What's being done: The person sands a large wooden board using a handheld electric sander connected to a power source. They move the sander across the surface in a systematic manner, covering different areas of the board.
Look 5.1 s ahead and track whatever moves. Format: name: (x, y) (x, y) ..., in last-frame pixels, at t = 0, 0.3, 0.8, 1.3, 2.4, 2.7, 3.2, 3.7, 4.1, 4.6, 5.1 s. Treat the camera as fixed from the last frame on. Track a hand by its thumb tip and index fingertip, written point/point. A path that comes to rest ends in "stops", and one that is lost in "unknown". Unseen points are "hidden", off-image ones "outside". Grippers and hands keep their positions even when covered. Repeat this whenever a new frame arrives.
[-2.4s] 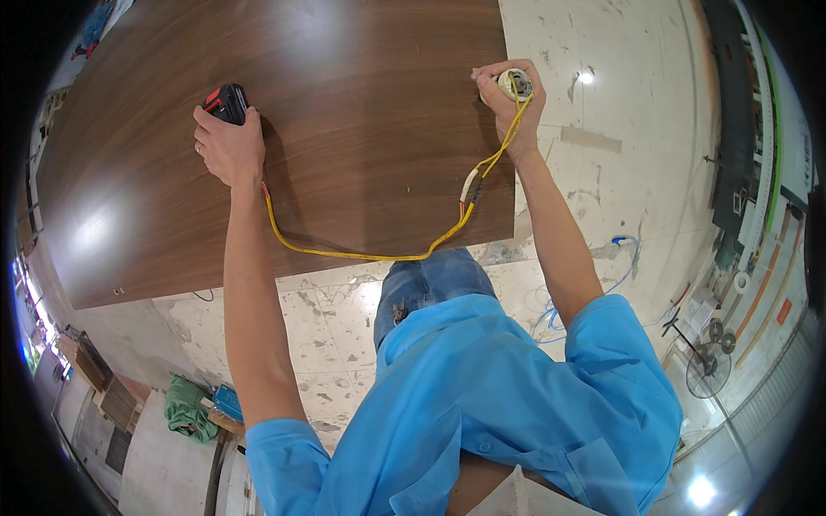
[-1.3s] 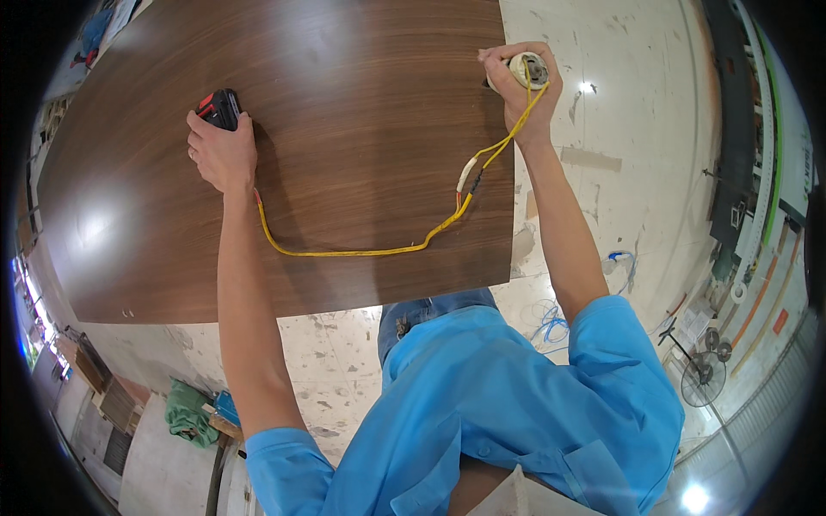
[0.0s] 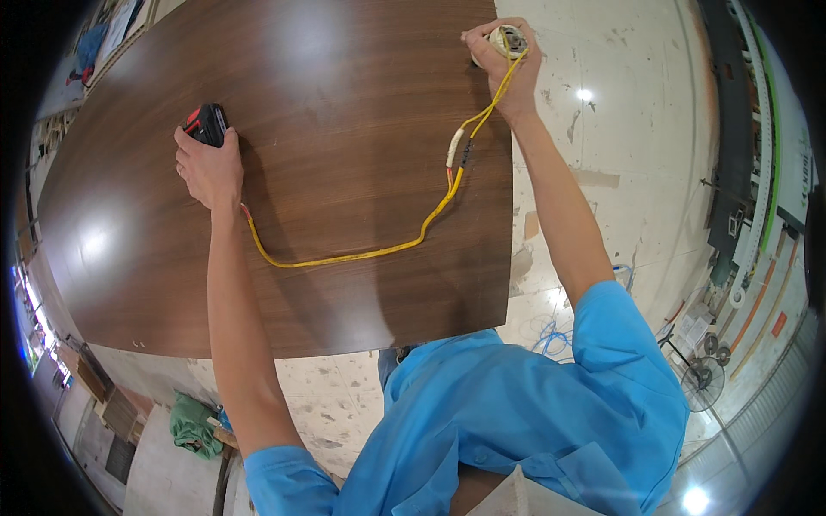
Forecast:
black and red battery pack: (206, 125) (207, 124) (207, 125) (209, 130) (215, 142) (215, 134) (212, 120) (243, 195) (202, 249) (205, 248) (188, 253)
cream handheld electric sander with yellow cord: (506, 43) (514, 21) (497, 0) outside outside (480, 4) (490, 119) (488, 277) (396, 284) (394, 297) (399, 307)
left hand: (230, 128)/(177, 129) (231, 126)/(178, 127) (231, 128)/(179, 129) (233, 135)/(181, 135) (239, 145)/(186, 142) (239, 139)/(185, 136) (237, 124)/(183, 124) (263, 207)/(214, 183) (221, 254)/(180, 244) (225, 253)/(183, 247) (205, 260)/(167, 250)
right hand: (469, 36)/(487, 32) (474, 19)/(490, 14) outside outside outside outside outside (459, 250)/(474, 251) (368, 277)/(380, 274) (368, 290)/(377, 286) (373, 299)/(385, 297)

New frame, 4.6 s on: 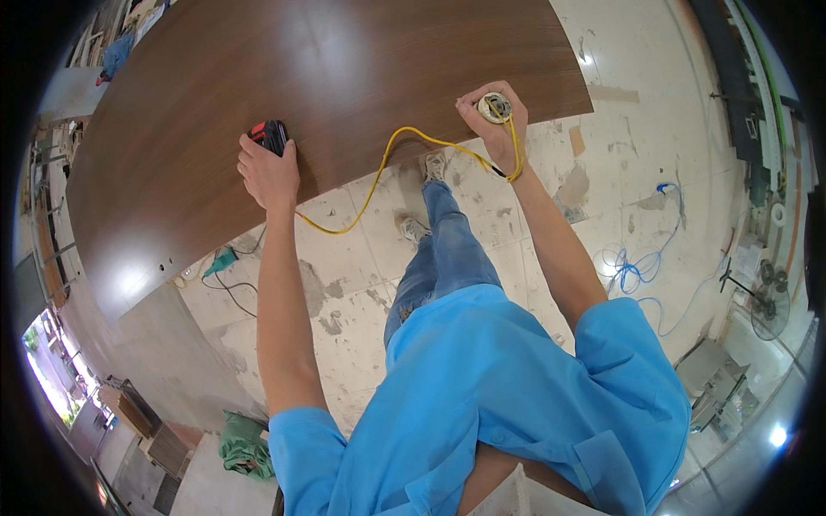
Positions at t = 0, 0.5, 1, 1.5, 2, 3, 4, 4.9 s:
black and red battery pack: (268, 138) (247, 155) (258, 148) (261, 129) (260, 127) (260, 112) (252, 83) (245, 64)
cream handheld electric sander with yellow cord: (493, 108) (500, 115) (503, 116) (503, 114) (498, 118) (493, 94) (472, 38) (453, 5)
left hand: (291, 144)/(243, 139) (265, 161)/(222, 153) (277, 151)/(232, 151) (282, 131)/(236, 131) (283, 128)/(237, 127) (281, 115)/(236, 112) (271, 86)/(229, 84) (263, 65)/(222, 63)
right hand: (464, 106)/(473, 101) (472, 111)/(484, 107) (472, 110)/(483, 105) (472, 108)/(483, 103) (468, 113)/(479, 108) (465, 90)/(474, 84) (441, 38)/(454, 33) (425, 2)/outside

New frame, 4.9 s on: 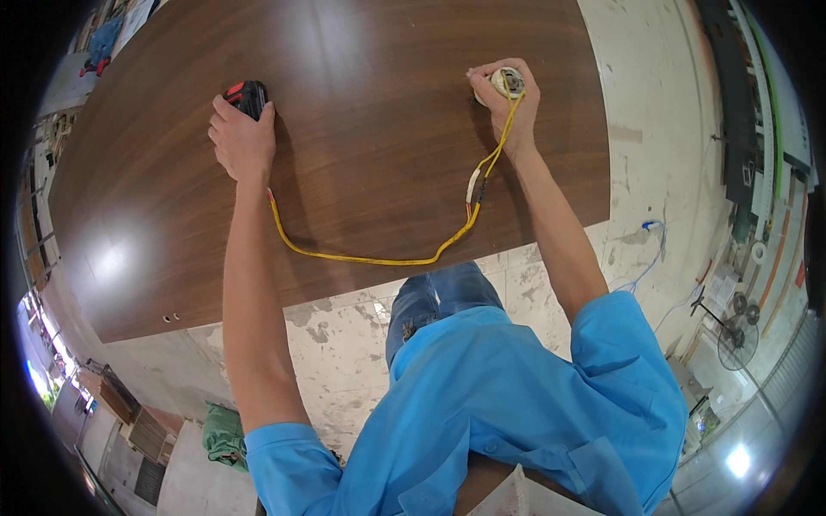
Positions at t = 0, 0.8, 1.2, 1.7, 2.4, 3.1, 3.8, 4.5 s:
black and red battery pack: (245, 101) (236, 77) (235, 73) (233, 74) (233, 69) (231, 72) stops
cream handheld electric sander with yellow cord: (505, 84) (490, 35) (482, 20) outside outside outside outside hidden
left hand: (268, 104)/(218, 98) (259, 80)/(212, 77) (258, 78)/(211, 75) (255, 77)/(207, 74) (254, 71)/(206, 69) (251, 75)/(206, 71) (254, 79)/(206, 73) (255, 80)/(206, 75)
right hand: (474, 72)/(488, 66) (459, 28)/(475, 24) (451, 15)/(466, 11) outside outside outside outside outside

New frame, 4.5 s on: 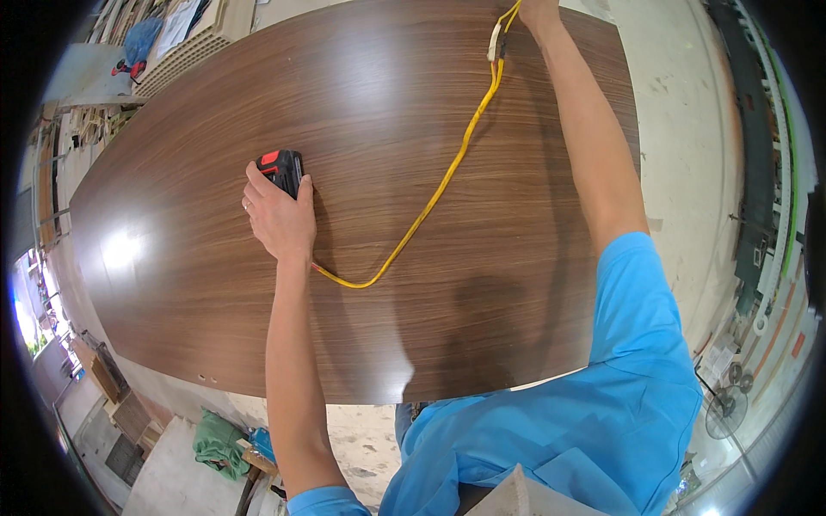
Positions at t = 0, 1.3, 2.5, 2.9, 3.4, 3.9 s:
black and red battery pack: (280, 173) (254, 298) (241, 299) (241, 300) (238, 289) (234, 272)
cream handheld electric sander with yellow cord: hidden (420, 370) (425, 371) (425, 364) (422, 359) (419, 344)
left hand: (304, 180)/(251, 165) (274, 304)/(233, 289) (258, 305)/(218, 293) (260, 305)/(219, 294) (257, 293)/(215, 283) (253, 277)/(211, 266)
right hand: outside (396, 359)/(408, 358) (399, 360)/(410, 360) (402, 353)/(411, 354) (398, 347)/(408, 346) (393, 333)/(404, 331)

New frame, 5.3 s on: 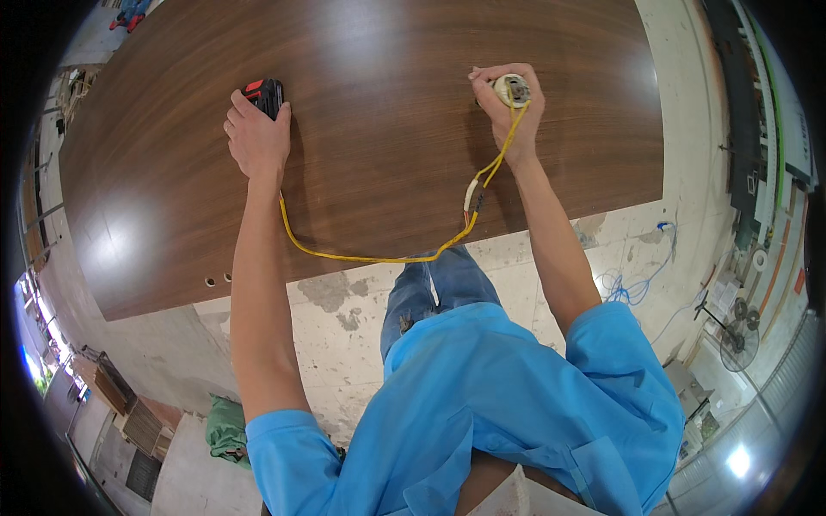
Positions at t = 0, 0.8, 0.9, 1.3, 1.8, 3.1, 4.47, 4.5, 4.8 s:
black and red battery pack: (263, 99) (259, 75) (259, 72) (257, 64) (255, 53) (249, 32) (248, 42) (248, 42) (249, 35)
cream handheld electric sander with yellow cord: (511, 90) (490, 44) (485, 47) (482, 28) (483, 4) outside outside outside outside
left hand: (285, 105)/(235, 93) (281, 81)/(232, 71) (280, 78)/(232, 67) unknown
right hand: (474, 85)/(490, 81) (458, 39)/(474, 36) (453, 38)/(468, 35) (448, 21)/(463, 17) outside outside outside outside outside

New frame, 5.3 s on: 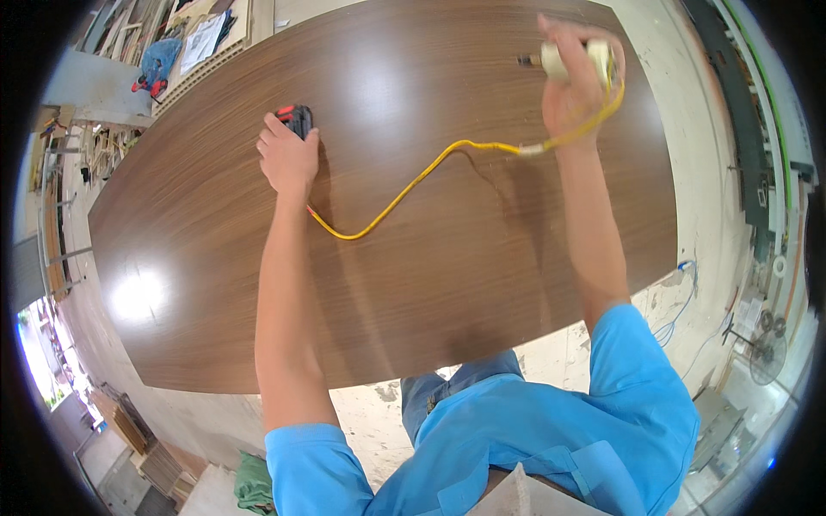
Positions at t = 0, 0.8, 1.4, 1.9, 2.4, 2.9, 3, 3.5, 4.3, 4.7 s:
black and red battery pack: (293, 123) (241, 302) (243, 301) (237, 286) (230, 268) (223, 250) (222, 248) (217, 238) (213, 224) (211, 215)
cream handheld electric sander with yellow cord: (573, 61) (425, 320) (417, 338) (421, 322) (416, 291) (402, 267) (406, 266) (401, 234) (379, 186) (375, 167)
left hand: (314, 134)/(268, 119) (259, 305)/(220, 299) (262, 304)/(222, 299) (255, 289)/(215, 283) unknown
right hand: (559, 33)/(570, 36) (399, 315)/(412, 312) (395, 332)/(404, 330) (393, 312)/(403, 310) (384, 289)/(397, 284) (373, 259)/(387, 253) (374, 257)/(388, 251) (366, 235)/(379, 229) (349, 189)/(364, 181) (346, 166)/(361, 158)

